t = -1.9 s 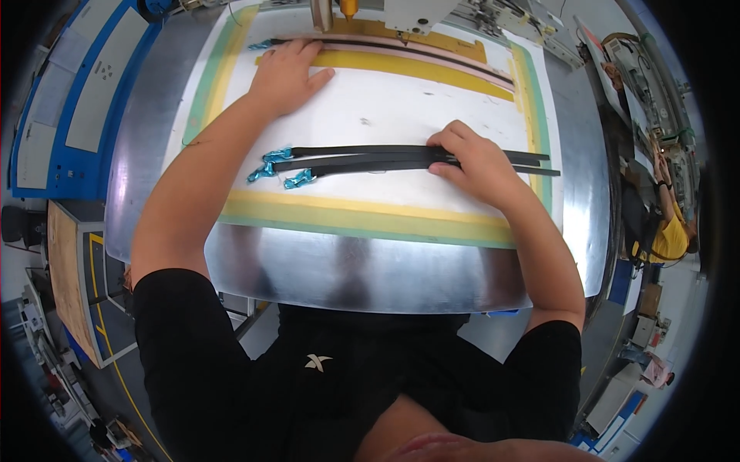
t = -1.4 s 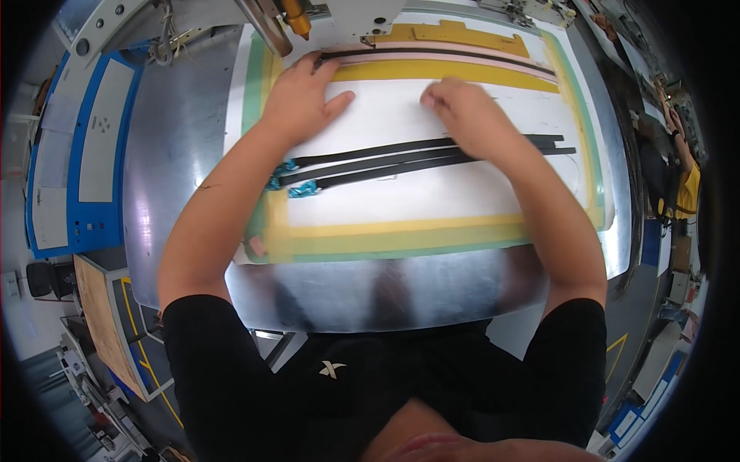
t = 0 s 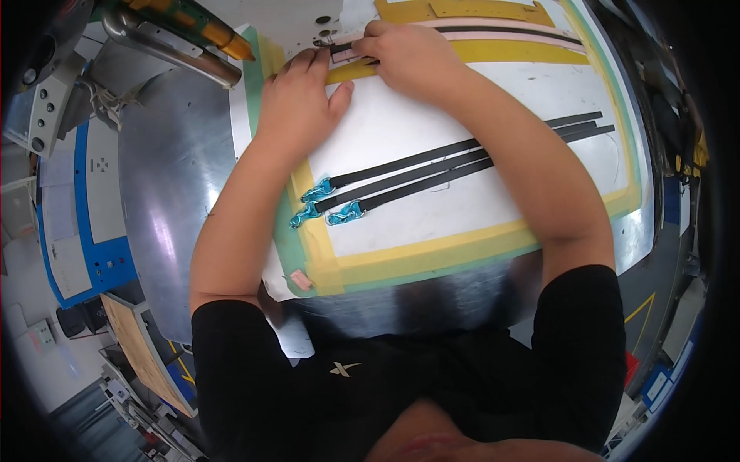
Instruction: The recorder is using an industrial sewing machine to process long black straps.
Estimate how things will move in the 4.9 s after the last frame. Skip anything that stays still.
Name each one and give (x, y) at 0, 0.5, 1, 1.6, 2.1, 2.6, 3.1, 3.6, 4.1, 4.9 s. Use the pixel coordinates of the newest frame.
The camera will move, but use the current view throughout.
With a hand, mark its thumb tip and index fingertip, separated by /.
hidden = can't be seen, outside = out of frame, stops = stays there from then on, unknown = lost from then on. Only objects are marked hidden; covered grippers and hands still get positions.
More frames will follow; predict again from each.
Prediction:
black strap with blue clasp: (462, 29) (449, 32) (446, 30) (447, 33) (451, 28) (466, 29) (459, 27) (445, 26) (437, 29) (432, 31)
left hand: (345, 85)/(323, 52) (344, 83)/(322, 52) (348, 84)/(322, 52) (352, 81)/(325, 50) (361, 77)/(330, 48) (355, 77)/(324, 48) (351, 76)/(332, 45) (376, 70)/(352, 46) (387, 69)/(363, 40) (409, 66)/(387, 36)
right hand: (382, 56)/(363, 51) (381, 57)/(361, 52) (383, 59)/(363, 51) (386, 59)/(365, 52) (384, 56)/(364, 47) (435, 45)/(419, 40) (419, 50)/(406, 48) (452, 41)/(431, 35) (458, 43)/(441, 38) (460, 45)/(440, 39)

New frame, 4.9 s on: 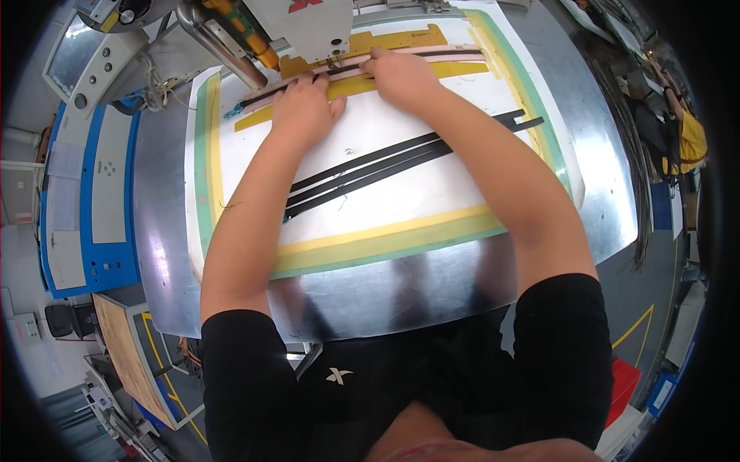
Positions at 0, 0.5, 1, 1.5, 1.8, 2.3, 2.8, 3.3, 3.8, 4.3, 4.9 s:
black strap with blue clasp: (358, 66) (350, 67) (349, 70) (332, 73) (333, 73) (325, 75) (324, 78) (320, 82) (318, 83) (319, 86) (300, 144)
left hand: (338, 97)/(324, 75) (355, 93)/(339, 72) (375, 95)/(354, 76) (394, 94)/(369, 69) (401, 94)/(373, 68) (403, 92)/(378, 68) (415, 92)/(390, 68) (421, 94)/(396, 66) (362, 107)/(337, 83) (212, 121)/(203, 124) (203, 226)/(205, 247)
right hand: (382, 74)/(369, 71) (400, 71)/(384, 67) (425, 68)/(407, 64) (429, 68)/(411, 63) (428, 68)/(410, 63) (455, 66)/(439, 61) (444, 68)/(426, 62) (441, 79)/(422, 73) (439, 87)/(421, 80) stops

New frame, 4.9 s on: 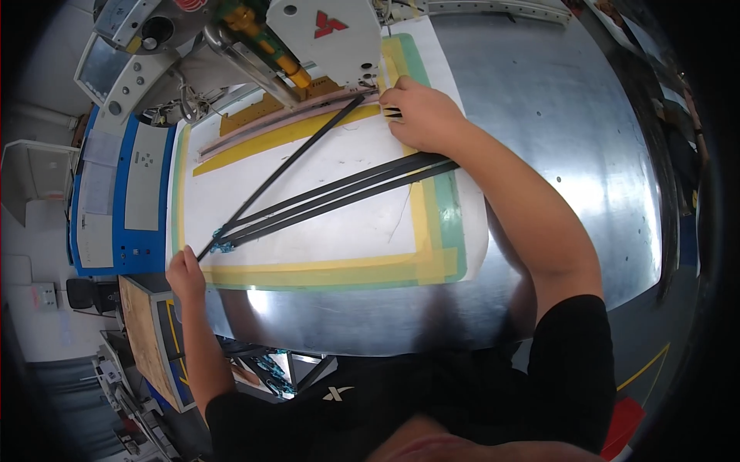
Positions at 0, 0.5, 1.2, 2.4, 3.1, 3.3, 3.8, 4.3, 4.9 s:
black strap with blue clasp: (277, 173) (282, 206) (310, 205) (624, 426) (624, 297) hidden hidden hidden hidden
black strap with blue clasp: (330, 187) (330, 187) (330, 187) (330, 187) (330, 187) (330, 187) (330, 187) (388, 168) (418, 121)
black strap with blue clasp: (327, 199) (327, 199) (327, 199) (327, 199) (327, 199) (327, 199) (327, 199) (327, 199) (457, 188)
black strap with blue clasp: (342, 202) (342, 202) (342, 202) (342, 202) (342, 202) (342, 202) (342, 202) (342, 202) (476, 186)
left hand: (185, 246)/(188, 263) (199, 290)/(204, 304) (229, 283)/(229, 296) (342, 260)/(345, 258) (334, 235)/(338, 235) (340, 235)/(343, 236) (354, 247)/(354, 243) (268, 220)/(262, 209) (313, 155)/(305, 150)
right hand: (399, 119)/(388, 105) (382, 116)/(373, 105) (382, 163)/(381, 148) unknown

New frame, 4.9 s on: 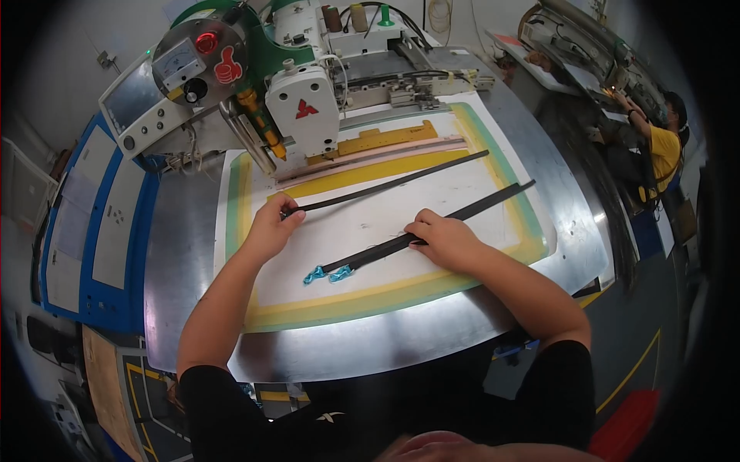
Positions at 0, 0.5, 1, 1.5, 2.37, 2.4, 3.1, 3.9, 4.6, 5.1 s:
black strap with blue clasp: (387, 185) (424, 181) (412, 176) (414, 157) (419, 155) (419, 154) (413, 154) (424, 155) (419, 156) (414, 154)
black strap with blue clasp: (422, 233) (440, 237) stops
black strap with blue clasp: (437, 229) (455, 235) stops
left hand: (302, 214)/(294, 210) (349, 201)/(351, 197) (350, 191)/(335, 166) (330, 183)/(336, 168) (321, 186)/(337, 169) (322, 186)/(337, 169) (325, 184)/(335, 169) (311, 189)/(330, 169) (323, 185)/(335, 168) (313, 182)/(331, 166)
right hand: (412, 248)/(410, 232) (383, 203)/(382, 188) (378, 192)/(367, 185) (374, 171)/(358, 166) (366, 167)/(357, 163) (365, 167)/(359, 162) (418, 149)/(429, 129) (519, 143)/(533, 136) (521, 142)/(520, 136) (520, 145)/(517, 134)

